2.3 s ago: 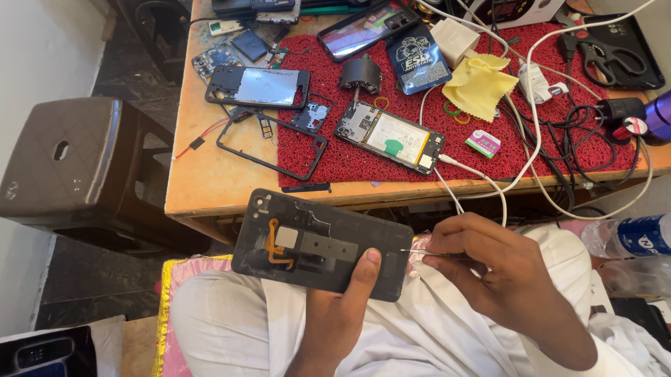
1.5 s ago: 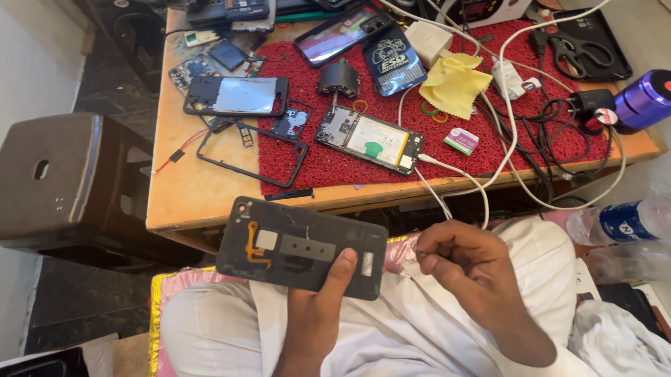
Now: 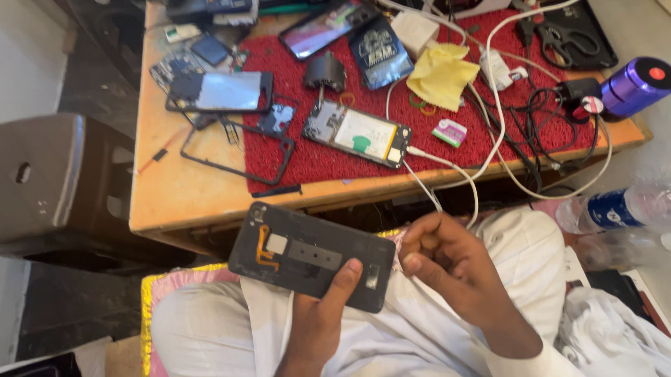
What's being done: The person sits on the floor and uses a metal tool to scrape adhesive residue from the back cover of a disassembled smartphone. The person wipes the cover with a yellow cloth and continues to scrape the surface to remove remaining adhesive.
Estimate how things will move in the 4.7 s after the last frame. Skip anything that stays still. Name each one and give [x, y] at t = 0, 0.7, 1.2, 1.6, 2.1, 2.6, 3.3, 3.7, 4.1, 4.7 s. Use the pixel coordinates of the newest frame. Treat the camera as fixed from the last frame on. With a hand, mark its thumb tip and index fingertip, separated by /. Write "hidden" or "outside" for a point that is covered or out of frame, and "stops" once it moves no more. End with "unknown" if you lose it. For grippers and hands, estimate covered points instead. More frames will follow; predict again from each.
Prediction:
black phone back cover: [312, 258] [326, 247] [336, 239] [320, 248] [315, 251] [315, 252] [313, 254] [314, 254] [301, 258] [280, 261]
metal tweezers: hidden hidden hidden hidden [399, 281] [408, 274] [414, 274] [419, 295] [400, 289] [393, 335]
left hand: [353, 264]/[355, 248] [318, 247]/[348, 227] [322, 238]/[353, 224] [311, 245]/[336, 227] [305, 248]/[334, 231] [306, 250]/[340, 235] [303, 248]/[350, 237] [304, 248]/[351, 237] [303, 253]/[332, 232] [322, 266]/[315, 252]
right hand: [411, 260]/[404, 242] [407, 263]/[404, 256] [395, 278]/[385, 278] [401, 284]/[387, 286] [409, 293]/[401, 269] [419, 276]/[406, 253] [427, 255]/[417, 255] [429, 261]/[418, 272] [420, 262]/[400, 260] [395, 321]/[390, 317]

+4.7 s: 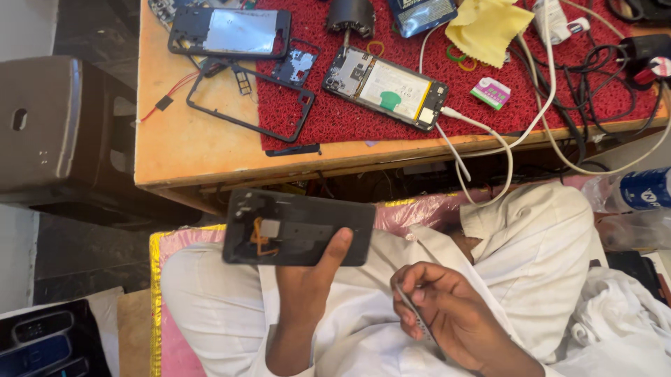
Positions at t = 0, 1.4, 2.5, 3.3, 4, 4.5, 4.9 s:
black phone back cover: [299, 228] [345, 232] [298, 225] [265, 243] [279, 291] [284, 294] [286, 290]
metal tweezers: [414, 311] [450, 270] hidden [398, 219] [412, 259] [415, 254] [415, 253]
left hand: [343, 236]/[336, 221] [380, 248]/[376, 235] [332, 228]/[318, 194] [308, 224]/[275, 183] [349, 259]/[309, 228] [354, 265]/[316, 234] [354, 259]/[309, 228]
right hand: [418, 297]/[412, 293] [424, 285]/[429, 278] [353, 271]/[355, 251] [406, 239]/[399, 220] [401, 264]/[400, 225] [406, 269]/[406, 230] [409, 268]/[408, 232]

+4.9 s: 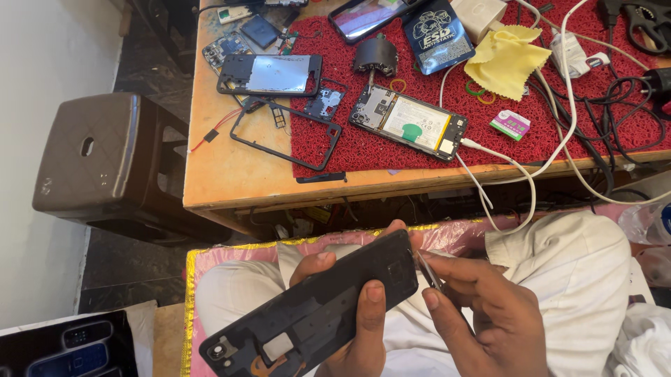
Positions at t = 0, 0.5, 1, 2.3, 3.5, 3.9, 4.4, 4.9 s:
black phone back cover: [312, 311] [322, 322] [341, 323] [319, 304] [319, 313] [321, 306] [322, 301] [324, 293]
metal tweezers: [436, 282] [435, 281] [435, 279] [459, 271] [442, 264] [440, 257] [441, 254] [447, 253]
left hand: [376, 285]/[334, 254] [385, 292]/[347, 270] [392, 299]/[361, 285] [385, 284]/[351, 242] [384, 286]/[352, 252] [383, 282]/[350, 244] [383, 280]/[356, 238] [377, 279]/[353, 239]
right hand: [430, 296]/[429, 260] [431, 296]/[432, 268] [433, 296]/[435, 268] [451, 274]/[455, 251] [430, 262]/[441, 250] [438, 253]/[442, 240] [443, 261]/[434, 241] [442, 260]/[446, 247]

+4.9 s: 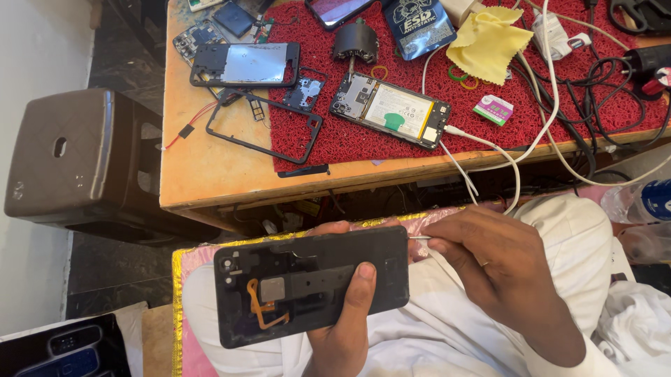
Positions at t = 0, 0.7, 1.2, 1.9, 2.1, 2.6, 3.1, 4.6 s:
black phone back cover: [311, 285] [309, 261] [307, 251] [315, 216] [316, 215] [327, 217] [340, 219] [346, 222]
metal tweezers: [435, 239] [430, 245] [424, 253] [432, 257] [417, 257] [418, 264] [423, 270] [424, 266]
left hand: [365, 268]/[340, 229] [358, 264]/[342, 223] [358, 264]/[345, 220] [352, 250]/[326, 219] [352, 253]/[323, 217] [358, 255]/[339, 224] [363, 257]/[347, 224] [364, 257]/[353, 222]
right hand: [431, 246]/[434, 233] [430, 254]/[430, 238] [425, 265]/[419, 246] [417, 272]/[411, 248] [417, 269]/[413, 251] [415, 274]/[410, 257] [415, 283]/[417, 267] [416, 281]/[416, 265]

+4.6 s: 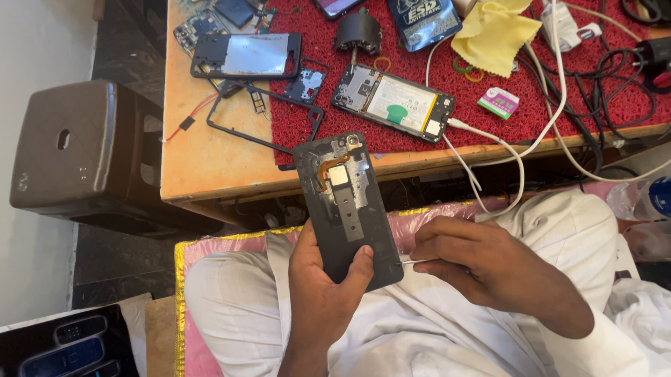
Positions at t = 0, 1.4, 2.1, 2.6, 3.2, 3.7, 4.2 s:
black phone back cover: [348, 215] [325, 205] [348, 208] [322, 291] [306, 325] stops
metal tweezers: [427, 260] [444, 249] hidden hidden [409, 255] [429, 286] [425, 343]
left hand: [367, 250]/[355, 214] [351, 239]/[334, 208] [360, 242]/[347, 207] [315, 313]/[318, 295] [399, 259]/[412, 257] [414, 301]/[422, 288] [412, 352]/[413, 370]
right hand: [419, 274]/[419, 258] [425, 267]/[431, 254] [444, 274]/[420, 256] [384, 252]/[384, 243] [429, 286]/[417, 272] [453, 302]/[441, 275] [466, 354]/[474, 334]

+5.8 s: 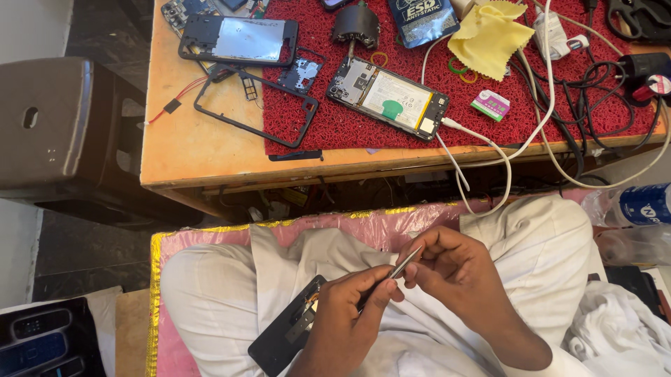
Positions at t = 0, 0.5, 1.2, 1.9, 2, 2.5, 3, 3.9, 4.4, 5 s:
black phone back cover: [295, 327] [295, 327] [295, 327] [295, 327] [295, 327] [302, 333] [297, 263] [310, 232] [310, 243] [315, 241]
metal tweezers: [396, 272] [406, 285] [416, 273] [387, 274] [389, 258] [395, 251] [416, 268] [435, 274] [432, 279] [443, 268]
left hand: [392, 284]/[405, 275] [408, 295]/[415, 284] [402, 290]/[397, 271] [391, 278]/[382, 261] [387, 270]/[383, 253] [311, 320]/[291, 291] [283, 272]/[283, 245] [348, 239]/[320, 186] [355, 250]/[334, 197] [377, 261]/[366, 217]
right hand: [413, 268]/[412, 261] [417, 289]/[432, 272] [440, 255]/[431, 256] [464, 229]/[456, 225] [428, 263]/[417, 246] [401, 268]/[390, 251] [417, 287]/[412, 270] [430, 296]/[429, 253] [425, 301]/[429, 255] [436, 283]/[439, 239]

